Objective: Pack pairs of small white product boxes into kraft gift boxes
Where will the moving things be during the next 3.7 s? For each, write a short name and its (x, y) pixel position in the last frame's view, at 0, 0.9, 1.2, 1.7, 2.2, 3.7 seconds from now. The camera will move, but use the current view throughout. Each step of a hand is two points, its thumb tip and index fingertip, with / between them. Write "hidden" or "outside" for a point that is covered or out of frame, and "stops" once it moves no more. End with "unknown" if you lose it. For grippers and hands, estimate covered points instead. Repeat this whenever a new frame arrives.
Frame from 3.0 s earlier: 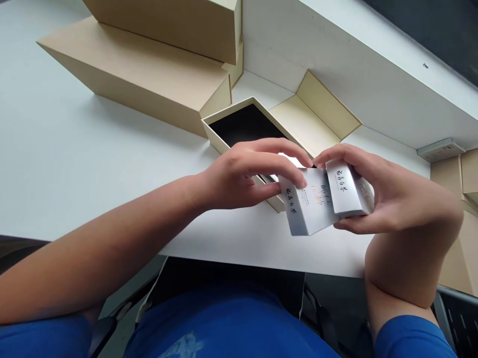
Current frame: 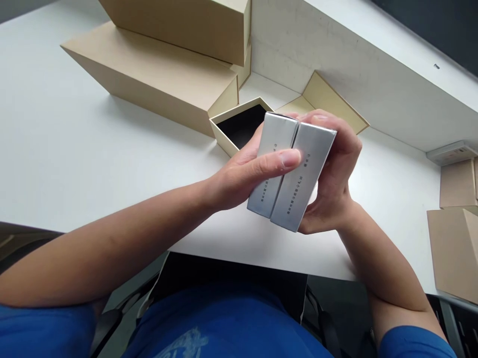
pair of small white product boxes: (290, 171) (260, 120) (261, 132) (271, 142) (278, 160) (290, 173)
left hand: (314, 155)/(317, 145) (262, 111)/(229, 95) (265, 121)/(243, 116) (266, 124)/(261, 124) (274, 151)/(278, 140) (294, 186)/(297, 176)
right hand: (260, 208)/(282, 124) (274, 179)/(284, 115) (278, 183)/(275, 139) (296, 194)/(291, 166) (313, 204)/(304, 173) (317, 222)/(301, 187)

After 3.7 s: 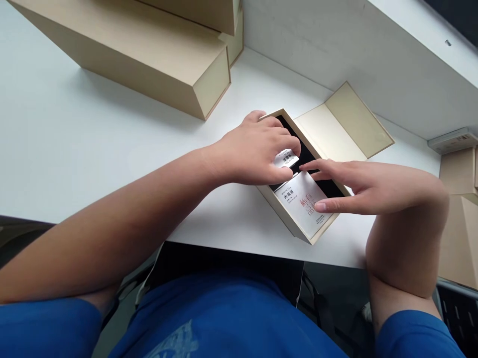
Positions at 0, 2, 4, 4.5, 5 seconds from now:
kraft gift box with hinged lid: (306, 177) (306, 177) hidden (191, 41) (191, 41)
kraft gift box with hinged lid: (461, 244) (461, 244) (461, 244) (396, 206) (332, 169)
left hand: (289, 172)/(293, 162) (262, 58)/(276, 67) unknown
right hand: (313, 209)/(297, 173) (370, 192)/(357, 146) (306, 114)/(317, 82) unknown

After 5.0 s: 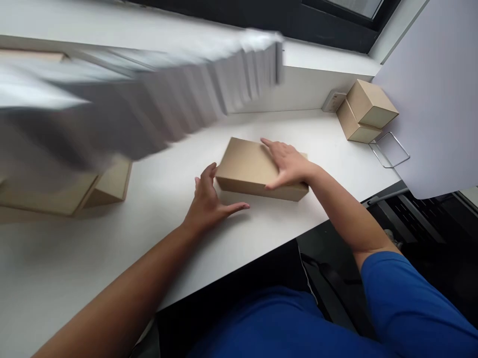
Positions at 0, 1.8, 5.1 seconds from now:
kraft gift box with hinged lid: (261, 169) (251, 174) (251, 174)
pair of small white product boxes: hidden (198, 123) (214, 117)
left hand: (245, 201)/(209, 163) (196, 164)/(174, 152) (225, 139)/(193, 89)

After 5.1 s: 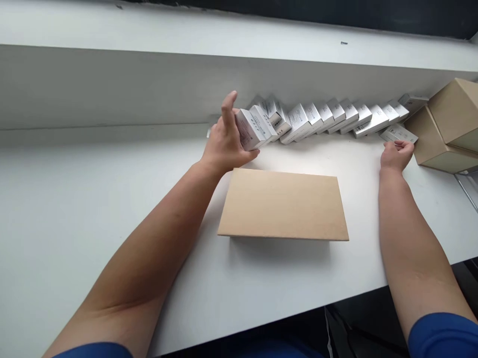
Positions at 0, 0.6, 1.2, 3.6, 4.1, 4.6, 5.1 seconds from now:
kraft gift box with hinged lid: (284, 206) (284, 206) (284, 206) (261, 185) (267, 192) (288, 187) (300, 183)
pair of small white product boxes: (254, 127) (146, 163) (150, 273) (171, 245) (173, 252) (177, 251) (180, 249)
right hand: (387, 146)/(397, 144) (399, 127)/(398, 111) outside/(8, 322) (320, 191)/(322, 183) (337, 180)/(332, 177) (356, 177)/(360, 169) (365, 175)/(370, 172)

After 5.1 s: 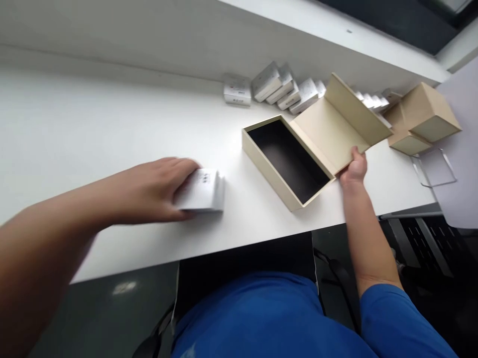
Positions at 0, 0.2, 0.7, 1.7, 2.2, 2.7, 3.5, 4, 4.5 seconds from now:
kraft gift box with hinged lid: (299, 154) (304, 153) (305, 153) (305, 162) (292, 167) (290, 167) (283, 164) stops
pair of small white product boxes: (200, 191) (219, 185) (168, 132) (293, 155) (276, 174) (266, 171) (249, 167) stops
small white product box: (237, 89) (237, 89) (237, 89) (237, 89) (237, 89) (237, 89) (243, 81) (244, 82) (231, 57)
left hand: (198, 207)/(196, 185) (206, 206)/(206, 185) (189, 181)/(157, 123) (272, 163)/(291, 151) (275, 194)/(282, 163) (281, 172)/(279, 164) (254, 77)/(232, 66) (246, 59)/(228, 65) (237, 77)/(217, 50)
right hand: (355, 145)/(358, 144) (356, 146)/(358, 142) (356, 147)/(358, 142) (351, 144)/(353, 140) (339, 142)/(337, 140) stops

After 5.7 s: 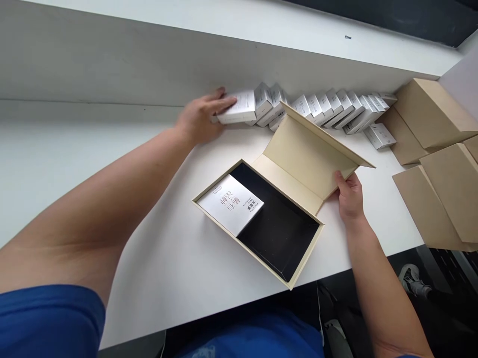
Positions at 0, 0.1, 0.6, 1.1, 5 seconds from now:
kraft gift box with hinged lid: (270, 207) (269, 206) (264, 209) (265, 205) (264, 241)
small white product box: (236, 107) (239, 113) (249, 105) (265, 107) (397, 185)
left hand: (236, 126)/(233, 98) (237, 135)/(235, 101) (257, 134)/(244, 99) (269, 135)/(257, 106) (236, 294)/(249, 302)
right hand: (335, 171)/(334, 167) (335, 171)/(333, 168) (335, 170)/(332, 167) (334, 171)/(334, 167) (336, 201)/(377, 154)

